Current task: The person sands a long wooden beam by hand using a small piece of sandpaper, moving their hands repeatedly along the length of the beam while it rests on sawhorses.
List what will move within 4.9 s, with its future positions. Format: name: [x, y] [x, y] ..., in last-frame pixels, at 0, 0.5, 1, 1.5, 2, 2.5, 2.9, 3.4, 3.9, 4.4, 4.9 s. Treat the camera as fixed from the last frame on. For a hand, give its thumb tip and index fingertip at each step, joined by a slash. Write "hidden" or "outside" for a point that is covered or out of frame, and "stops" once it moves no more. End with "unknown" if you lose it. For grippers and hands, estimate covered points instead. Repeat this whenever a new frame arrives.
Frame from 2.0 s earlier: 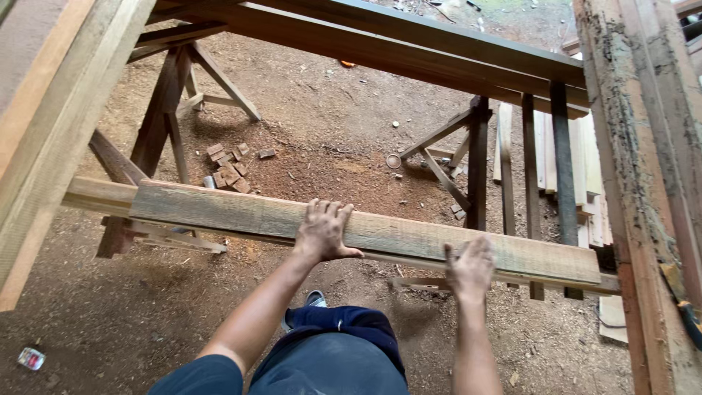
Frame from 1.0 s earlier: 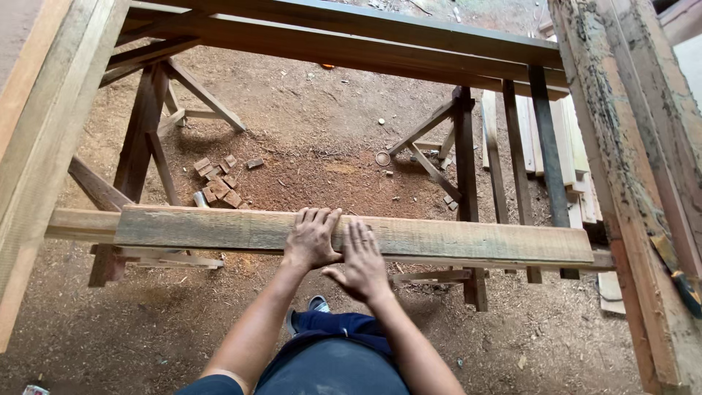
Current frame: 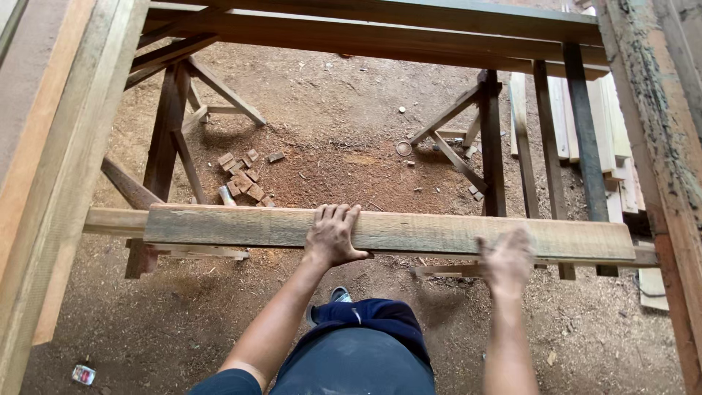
small piece of sandpaper: [511, 247] [377, 216] [420, 242] [286, 221] [278, 212] [426, 229] [319, 212] [238, 222] [217, 212] [288, 215] [302, 186]
left hand: [369, 262]/[354, 205] [368, 235]/[367, 200] [417, 240]/[417, 223] [314, 219]/[299, 203] [288, 211]/[294, 211] [422, 232]/[417, 216] [329, 202]/[323, 204] [247, 211]/[259, 209] [229, 217]/[236, 217] [284, 217]/[286, 212] [292, 190]/[295, 182]
right hand: [467, 238]/[504, 224] [345, 242]/[366, 202] [436, 203]/[441, 203] [443, 196]/[447, 207] [445, 196]/[451, 203] [444, 196]/[450, 203] [424, 196]/[435, 183] [414, 189]/[428, 195] [319, 200]/[329, 191] [329, 189]/[337, 191] [313, 203]/[316, 161]

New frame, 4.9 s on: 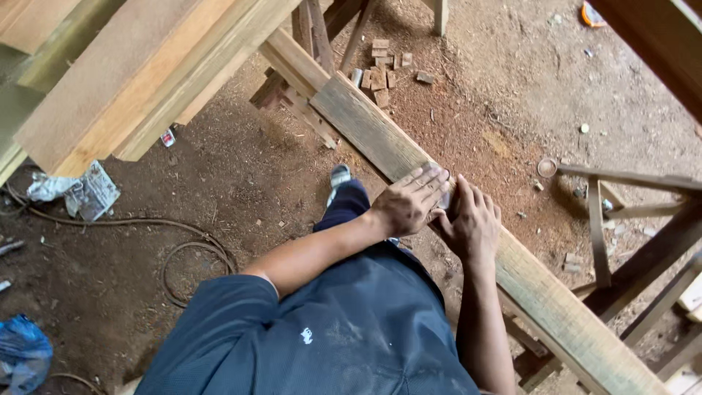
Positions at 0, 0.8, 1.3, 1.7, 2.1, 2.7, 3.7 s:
small piece of sandpaper: [442, 195] [349, 99] [367, 93] [384, 130] [450, 198] [433, 177] [446, 189]
left hand: [432, 192]/[437, 183] [356, 102]/[354, 107] [380, 97]/[374, 97] [379, 118]/[383, 134] [436, 184]/[439, 190] [436, 174]/[445, 171] [434, 175]/[435, 170]
right hand: [429, 211]/[465, 177] [427, 229]/[472, 179] [428, 228]/[473, 179] [429, 227]/[473, 177] [432, 225]/[477, 174] [433, 223]/[479, 172] [435, 221]/[482, 165]

